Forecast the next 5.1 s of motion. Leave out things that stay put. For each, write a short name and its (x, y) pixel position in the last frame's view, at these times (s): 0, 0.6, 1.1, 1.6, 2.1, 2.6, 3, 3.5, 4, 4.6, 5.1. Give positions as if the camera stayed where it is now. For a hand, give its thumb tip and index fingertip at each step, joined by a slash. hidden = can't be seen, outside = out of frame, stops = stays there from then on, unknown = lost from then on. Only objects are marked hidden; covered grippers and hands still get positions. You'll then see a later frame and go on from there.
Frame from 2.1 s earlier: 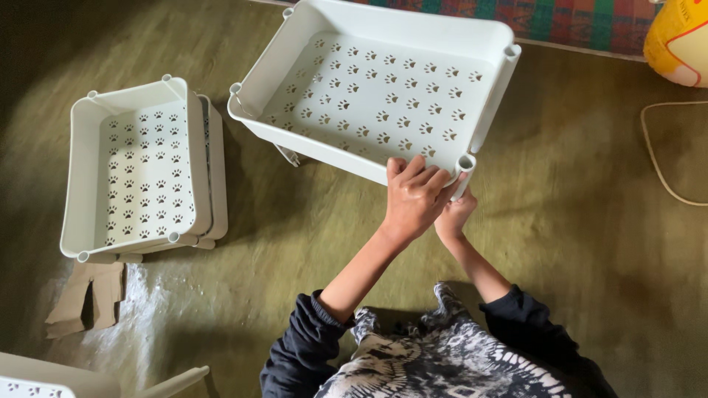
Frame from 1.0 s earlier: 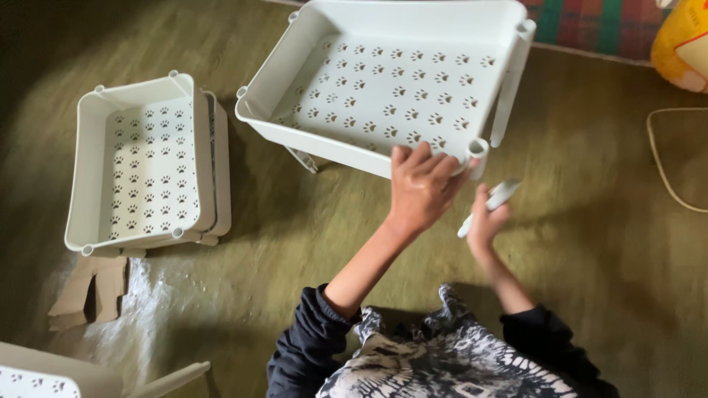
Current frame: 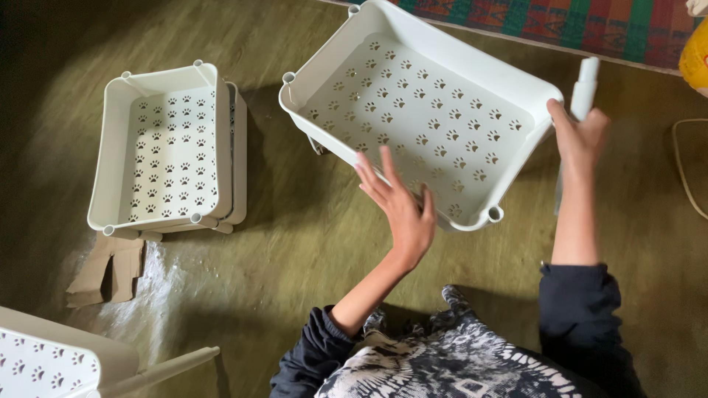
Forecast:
white paw-print plastic basket: (418, 116) (415, 124) (426, 121) (463, 95) (449, 109) (387, 125) (384, 141) (381, 152) (387, 150) (391, 144) (391, 144)
white plastic rack leg: (575, 133) (569, 135) (568, 154) (578, 133) (520, 138) (459, 205) (447, 230) (439, 243) (451, 235) (488, 219) (491, 218)
white plastic rack leg: hidden hidden hidden (619, 107) (602, 92) (523, 114) (474, 164) (438, 208) (454, 204) (456, 200) (462, 201)
white plastic rack leg: hidden hidden hidden hidden hidden (323, 32) (294, 61) (272, 97) (277, 101) stops
white plastic rack leg: (315, 144) hidden hidden hidden hidden (377, 36) (354, 44) (332, 50) stops
left hand: (425, 186)/(382, 149) (406, 206)/(373, 158) (397, 206)/(375, 160) (416, 192)/(411, 172) (401, 183)/(402, 165) (381, 169)/(368, 150) (387, 186)/(353, 182) (376, 198)/(350, 199) (395, 203)/(366, 181) (409, 204)/(393, 176) (436, 214)/(428, 178)
right hand: (550, 108)/(560, 115) (544, 120)/(551, 109) (555, 124)/(551, 119) (553, 116)/(563, 84) (491, 138)/(519, 118) (432, 181)/(426, 175) (416, 218)/(403, 217) (412, 238)/(400, 234) (423, 238)/(428, 237) (467, 248)/(468, 217) (433, 204)/(437, 211)

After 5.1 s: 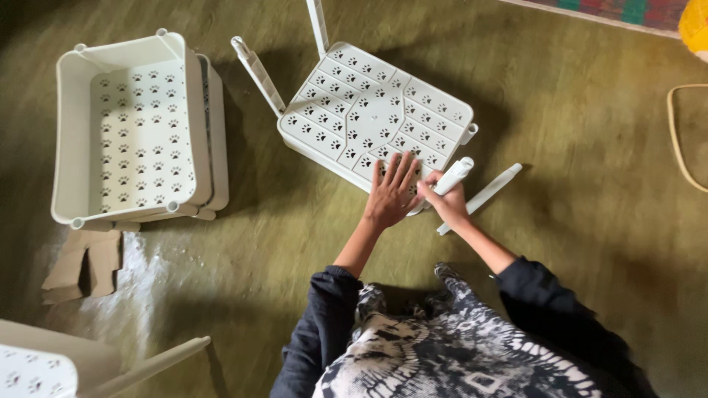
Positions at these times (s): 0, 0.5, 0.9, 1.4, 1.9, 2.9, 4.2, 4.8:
left hand: (423, 196)/(414, 158) (426, 202)/(415, 158) (428, 201)/(417, 158) (430, 208)/(413, 168) (431, 211)/(433, 157) (432, 207)/(435, 154) (436, 204)/(433, 150) (432, 197)/(435, 146)
right hand: (419, 186)/(423, 192) (423, 184)/(430, 195) (430, 179)/(434, 191) (425, 176)/(438, 188) (428, 175)/(424, 178) (424, 185)/(434, 198) (423, 190)/(436, 191) (420, 177)/(418, 185)

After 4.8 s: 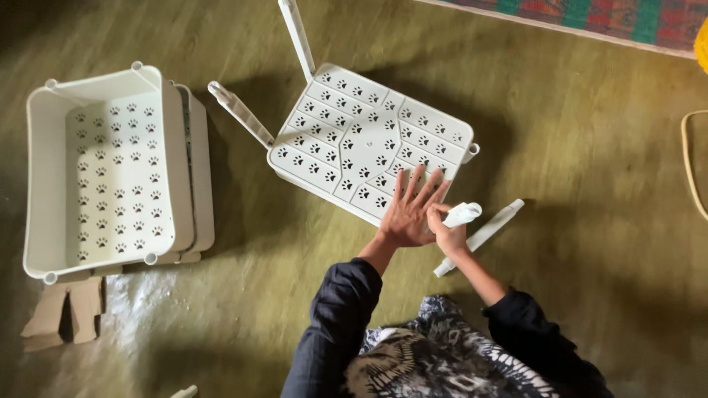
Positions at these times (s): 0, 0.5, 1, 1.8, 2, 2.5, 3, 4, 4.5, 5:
white plastic rack leg: (457, 217) (624, 130) (494, 206) (471, 233) (473, 236) stops
white plastic rack leg: (240, 114) (240, 114) (240, 114) (240, 114) (240, 114) (240, 114) (248, 123) (249, 175) (254, 197) (300, 229)
white plastic rack leg: (297, 38) (297, 38) (297, 38) (297, 38) (297, 38) (297, 38) (302, 63) (241, 87) (233, 115) (224, 166)
left hand: (443, 232)/(445, 179) (442, 236)/(442, 175) (444, 241)/(436, 184) (428, 254)/(427, 199) (423, 257)/(424, 200) (408, 220)/(398, 188) (352, 197)/(331, 176) (345, 209)/(325, 184) (350, 221)/(319, 188) (378, 230)/(351, 204)
right hand: (429, 209)/(427, 218) (544, 173)/(556, 191) (477, 192)/(477, 203) (461, 223)/(476, 197) (458, 225)/(477, 200) (425, 225)/(438, 205) (427, 225)/(440, 202) (453, 174)/(456, 148) (416, 209)/(407, 201) (433, 170)/(430, 165)

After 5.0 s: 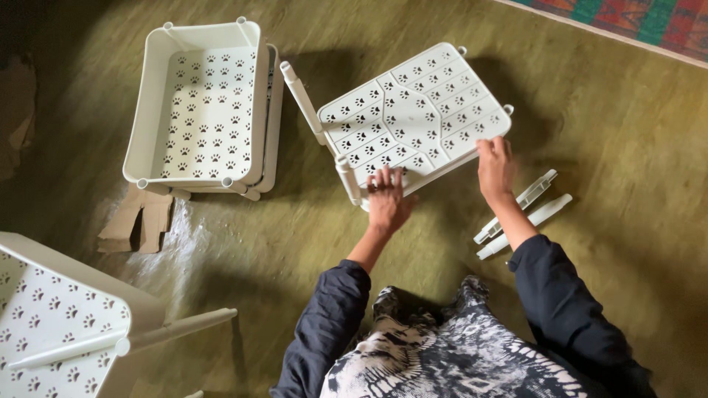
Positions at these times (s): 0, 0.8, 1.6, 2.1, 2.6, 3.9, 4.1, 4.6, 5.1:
white paw-print plastic basket: (414, 124) (417, 120) (447, 126) (450, 127) (450, 127) (450, 127) (450, 127) (463, 132) (450, 133)
white plastic rack leg: (348, 180) (358, 178) (445, 206) (450, 211) (560, 152) (520, 216) (521, 218) (528, 222) (528, 222)
white plastic rack leg: (303, 103) (305, 106) (352, 152) (368, 161) (368, 161) (368, 161) (368, 161) (388, 175) (386, 188)
left hand: (417, 199)/(397, 170) (356, 195)/(347, 166) (445, 226)/(448, 180) (445, 222)/(451, 181) (444, 229)/(447, 178) (461, 221)/(454, 188) (430, 212)/(414, 193) (396, 192)/(380, 167) (390, 207)/(381, 183)
right hand: (481, 150)/(478, 145) (349, 186)/(346, 177) (426, 205)/(436, 216) (430, 205)/(432, 220) (506, 136)/(499, 164) (520, 201)/(564, 186) (522, 199)/(566, 185) (418, 184)/(417, 158) (370, 180)/(381, 188)

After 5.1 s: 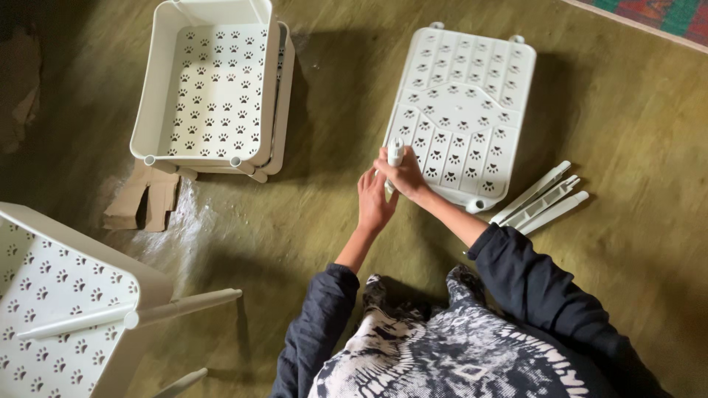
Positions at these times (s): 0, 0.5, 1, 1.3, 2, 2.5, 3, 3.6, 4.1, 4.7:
white paw-print plastic basket: (460, 116) (394, 113) stops
white plastic rack leg: (394, 166) (402, 186) (413, 185) (416, 194) (547, 147) (552, 194) (539, 199) (552, 208) stops
left hand: (397, 191)/(388, 167) (411, 208)/(402, 169) (418, 202)/(415, 160) (419, 202)/(416, 163) (410, 204)/(408, 157) (441, 199)/(437, 164) (473, 230)/(490, 205) (439, 198)/(441, 168) (415, 199)/(399, 164) (412, 205)/(394, 165)
right hand: (377, 163)/(388, 171) (389, 200)/(401, 198) (393, 187)/(404, 198) (397, 194)/(403, 202) (536, 128)/(544, 132) (560, 167)/(572, 169) (531, 186)/(580, 173) (497, 176)/(521, 155) (466, 168)/(479, 156) (481, 158)/(484, 147)

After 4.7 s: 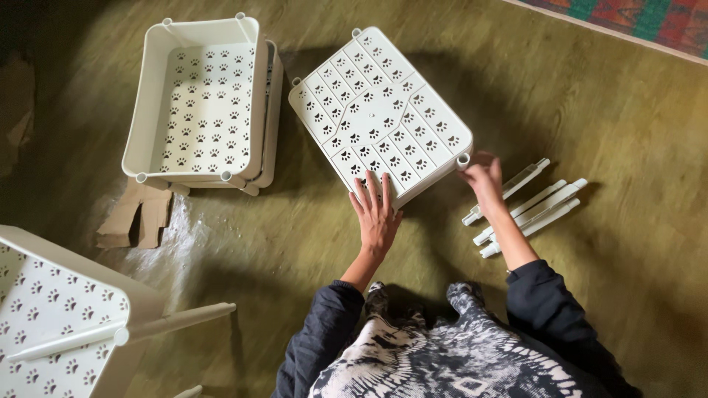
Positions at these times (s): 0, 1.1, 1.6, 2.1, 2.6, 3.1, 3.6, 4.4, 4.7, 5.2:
white paw-print plastic basket: (379, 119) (395, 88) (369, 132) (367, 141) (362, 142) (377, 134) (415, 126) (432, 129) stops
white plastic rack leg: (531, 228) (531, 228) (531, 228) (531, 228) (531, 228) (531, 228) (531, 228) (540, 212) (538, 211) (545, 221)
white plastic rack leg: (507, 191) (507, 191) (507, 191) (507, 191) (507, 191) (507, 191) (507, 191) (520, 198) (528, 197) (534, 205)
white plastic rack leg: (520, 211) (520, 211) (520, 211) (520, 211) (520, 211) (520, 211) (520, 211) (527, 207) (531, 205) (537, 212)
left hand: (403, 213)/(383, 174) (402, 186)/(369, 157) (356, 192)/(350, 161) (343, 201)/(343, 182) (368, 220)/(339, 191) (362, 220)/(347, 182) (376, 210)/(369, 168) (381, 210)/(376, 169) stops
right hand: (469, 165)/(472, 154) (454, 125)/(451, 138) (380, 205)/(379, 206) (377, 233)/(377, 228) (443, 157)/(457, 135) (491, 170)/(506, 159) (507, 200)/(568, 198) (500, 201)/(545, 167) (516, 208)/(545, 161) (522, 204)/(560, 158)

